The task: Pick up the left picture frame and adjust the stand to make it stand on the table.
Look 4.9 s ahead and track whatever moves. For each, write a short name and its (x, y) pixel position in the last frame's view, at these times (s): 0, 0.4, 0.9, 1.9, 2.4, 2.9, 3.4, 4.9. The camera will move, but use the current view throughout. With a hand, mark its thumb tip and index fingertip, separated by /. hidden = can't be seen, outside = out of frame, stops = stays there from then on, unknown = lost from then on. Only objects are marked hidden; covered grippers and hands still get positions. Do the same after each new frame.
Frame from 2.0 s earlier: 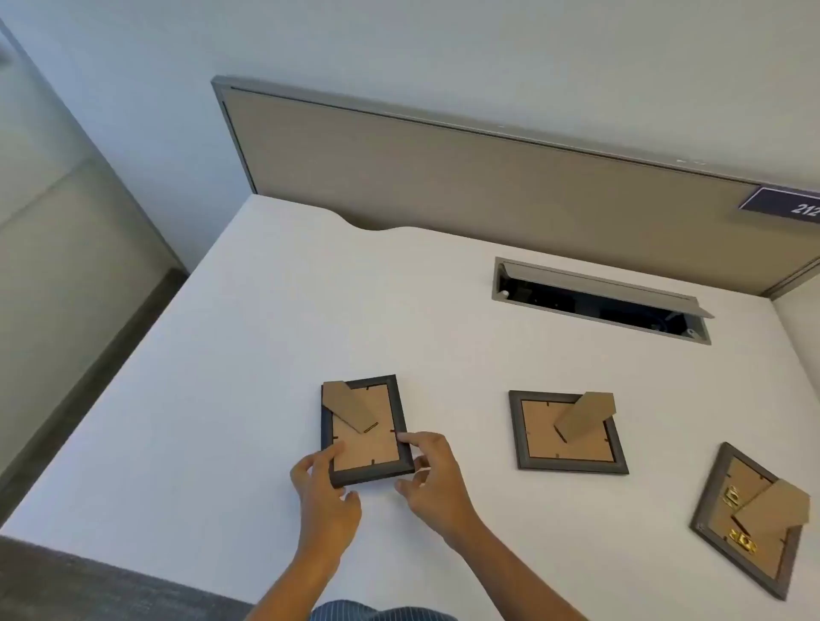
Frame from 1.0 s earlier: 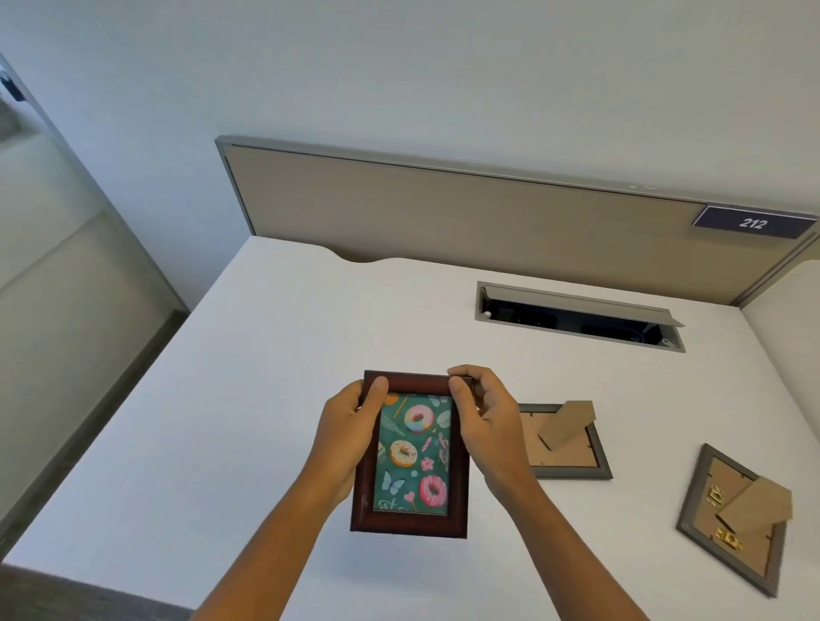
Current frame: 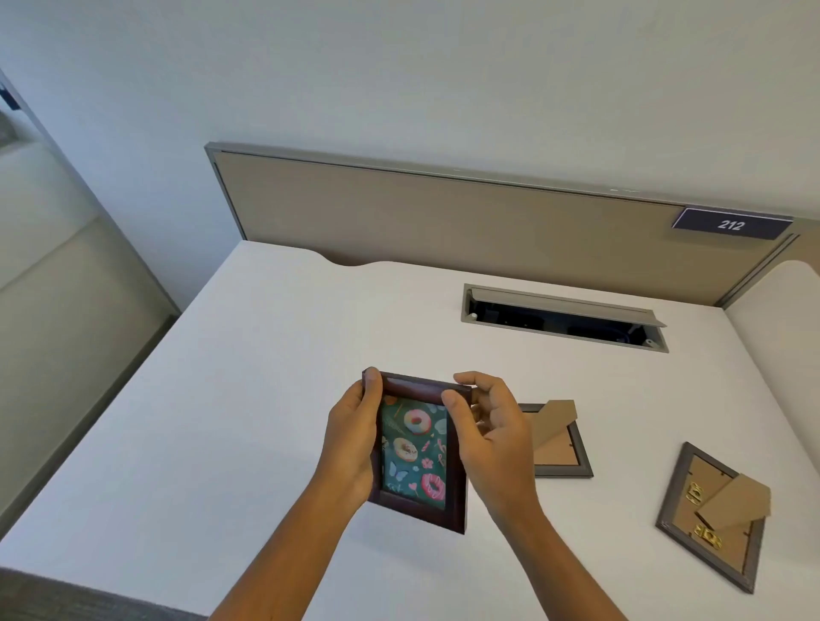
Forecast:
brown frame with donut picture: (415, 449) (401, 426) (393, 435) (408, 447) (432, 454) (449, 466) (448, 468) (451, 479)
left hand: (372, 371)/(396, 388) (344, 369)/(368, 383) (327, 364)/(353, 376) (341, 369)/(364, 379) (383, 374)/(406, 387) (432, 391)/(442, 409) (436, 395)/(441, 416) (436, 416)/(440, 435)
right hand: (453, 391)/(462, 382) (420, 436)/(433, 411) (416, 484)/(436, 445) (422, 504)/(451, 420) (457, 490)/(455, 443) (507, 455)/(470, 446) (502, 462)/(462, 446) (506, 467)/(472, 458)

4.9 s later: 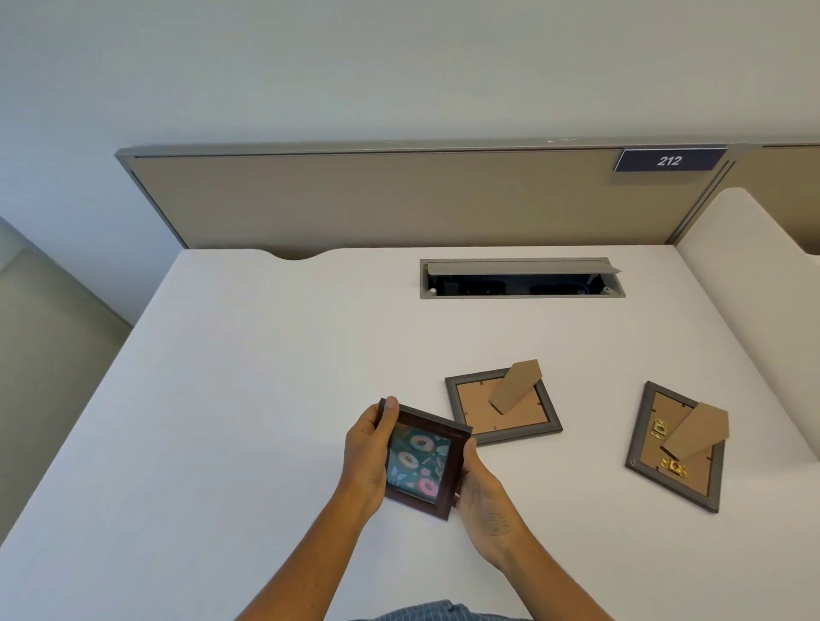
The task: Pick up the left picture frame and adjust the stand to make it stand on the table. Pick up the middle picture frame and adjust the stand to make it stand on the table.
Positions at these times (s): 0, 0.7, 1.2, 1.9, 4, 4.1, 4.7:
black frame with birthday picture: (504, 403) (504, 403) (504, 403) (506, 403) hidden (600, 425) (574, 429)
left hand: (393, 401)/(403, 419) (398, 399)/(393, 391) (391, 434)/(370, 421) (383, 458)/(363, 445) (539, 447)/(523, 396) (544, 447)/(527, 392) (569, 433)/(565, 432)
right hand: (466, 440)/(437, 435) (466, 458)/(465, 439) (498, 448)/(488, 368) (508, 447)/(482, 370) unknown

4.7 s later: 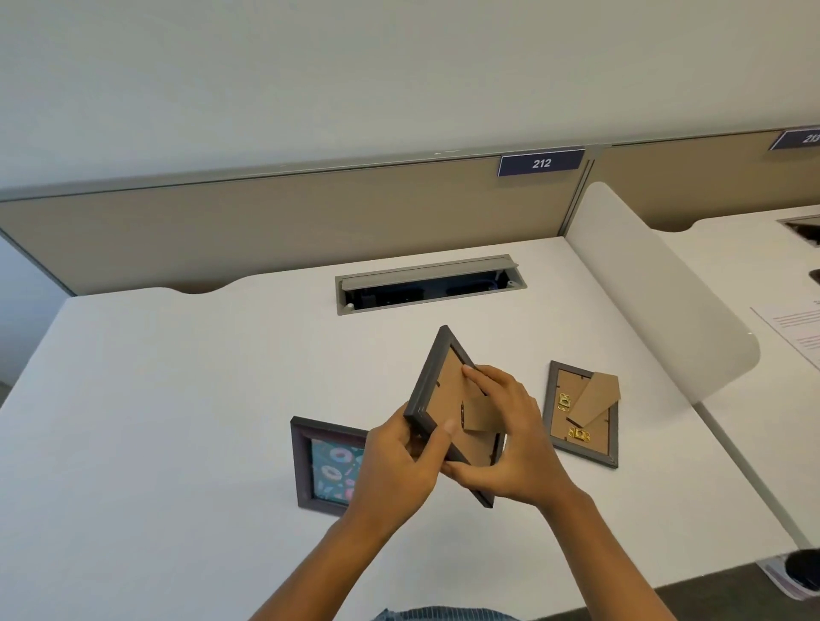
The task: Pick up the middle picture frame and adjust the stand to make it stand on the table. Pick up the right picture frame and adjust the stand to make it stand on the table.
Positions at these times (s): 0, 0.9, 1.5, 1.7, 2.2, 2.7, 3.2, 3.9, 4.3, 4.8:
black frame with birthday picture: (459, 415) (461, 396) (462, 392) (460, 396) (460, 404) stops
left hand: (453, 420)/(449, 419) (464, 413)/(467, 398) (486, 421)/(463, 377) (491, 419)/(464, 376) (503, 420)/(466, 381) (505, 427)/(467, 383) (516, 439)/(475, 386) (544, 467)/(520, 444) (569, 452)/(529, 417) (581, 431)/(544, 411)
right hand: (439, 462)/(470, 365) (474, 432)/(475, 394) (472, 418)/(459, 401) (474, 419)/(460, 408) (478, 435)/(452, 394) (478, 427)/(452, 386) (483, 422)/(457, 382) (544, 426)/(542, 383) (598, 442)/(624, 412) (581, 444)/(612, 418)

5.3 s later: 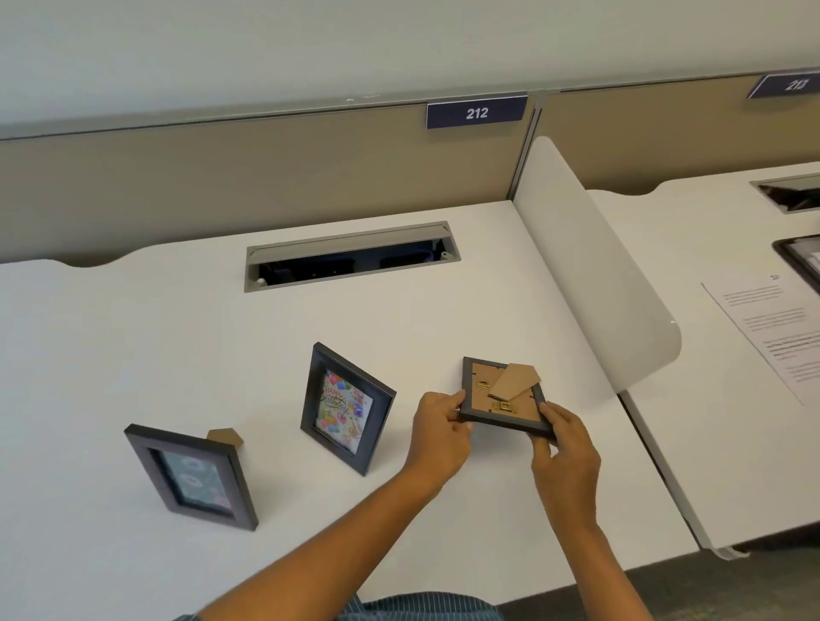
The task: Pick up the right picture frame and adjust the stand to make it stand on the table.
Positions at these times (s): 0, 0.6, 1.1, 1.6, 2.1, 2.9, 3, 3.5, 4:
black frame with flower vase picture: (505, 396) (513, 454) (492, 458) (486, 453) (491, 401) (473, 389) stops
left hand: (467, 422)/(466, 390) (477, 370)/(479, 377) (447, 361)/(458, 386) (447, 358)/(458, 374) (444, 350)/(461, 364) (437, 367)/(439, 346) (439, 365)/(439, 344) (443, 364)/(436, 340) (442, 367)/(433, 341)
right hand: (534, 438)/(544, 410) (564, 391)/(561, 388) (545, 364)/(532, 381) (540, 367)/(530, 379) (513, 413)/(516, 390) (480, 442)/(509, 401) (478, 442)/(508, 399) (473, 438)/(518, 388) (533, 434)/(539, 380)

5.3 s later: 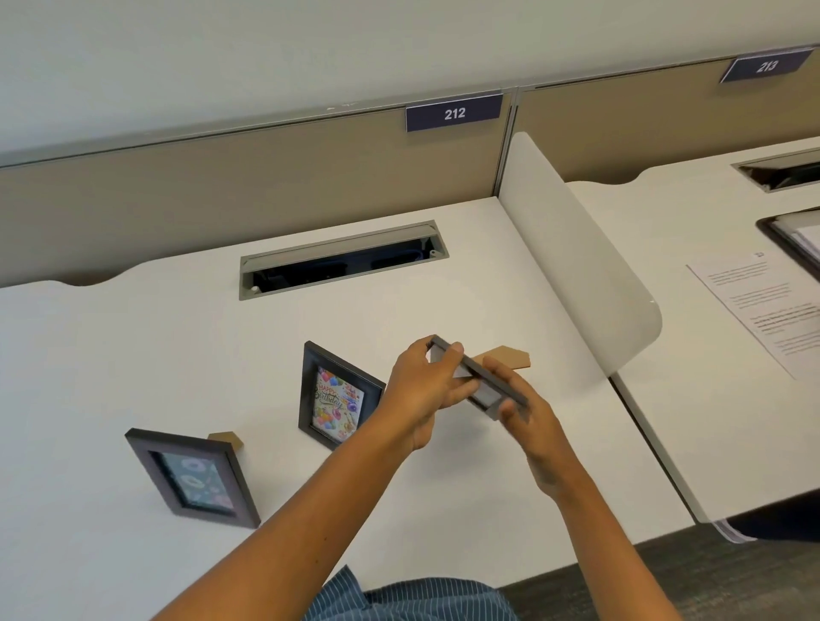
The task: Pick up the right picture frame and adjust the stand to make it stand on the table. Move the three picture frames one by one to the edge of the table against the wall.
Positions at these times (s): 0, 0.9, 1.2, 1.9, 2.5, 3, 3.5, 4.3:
left hand: (457, 345)/(450, 339) (460, 363)/(465, 338) (459, 363)/(454, 334) (478, 369)/(444, 330) (400, 385)/(360, 315) (194, 406)/(168, 354) (117, 441)/(135, 418) (132, 445)/(164, 460)
right hand: (498, 393)/(485, 358) (536, 341)/(491, 360) (535, 339)/(491, 360) (525, 355)/(551, 349) (447, 372)/(495, 318) (275, 419)/(297, 362) (189, 454)/(202, 453) (205, 432)/(208, 441)

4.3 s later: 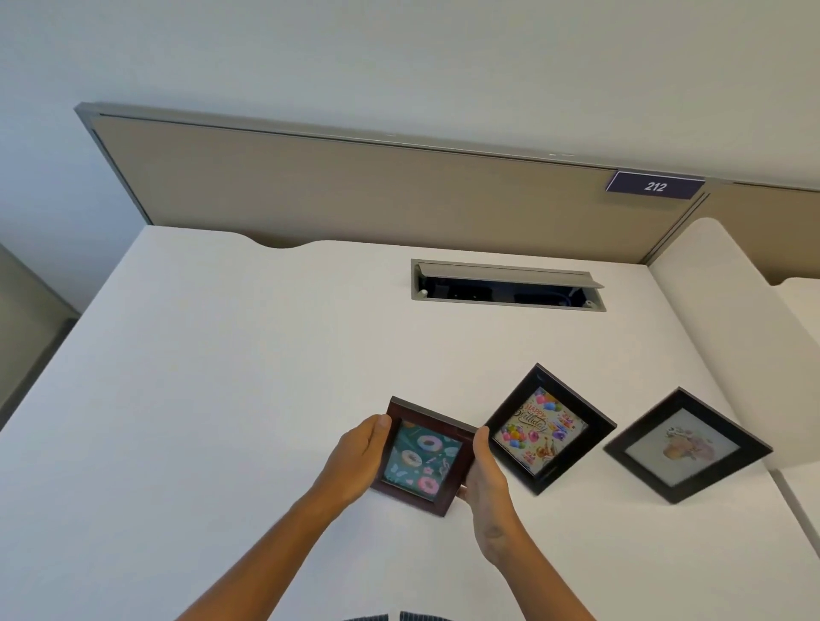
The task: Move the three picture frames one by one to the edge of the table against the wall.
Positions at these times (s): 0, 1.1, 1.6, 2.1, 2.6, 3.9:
brown frame with donut picture: (422, 457) (226, 275) (153, 241) stops
left hand: (384, 416)/(398, 437) (162, 253)/(185, 263) (91, 224)/(115, 232) (89, 223)/(110, 230) (114, 265)/(88, 264) (443, 455)/(403, 400)
right hand: (476, 426)/(440, 431) (241, 221)/(229, 246) (157, 182)/(153, 212) (151, 178)/(148, 218) (193, 234)/(212, 229) (462, 462)/(478, 410)

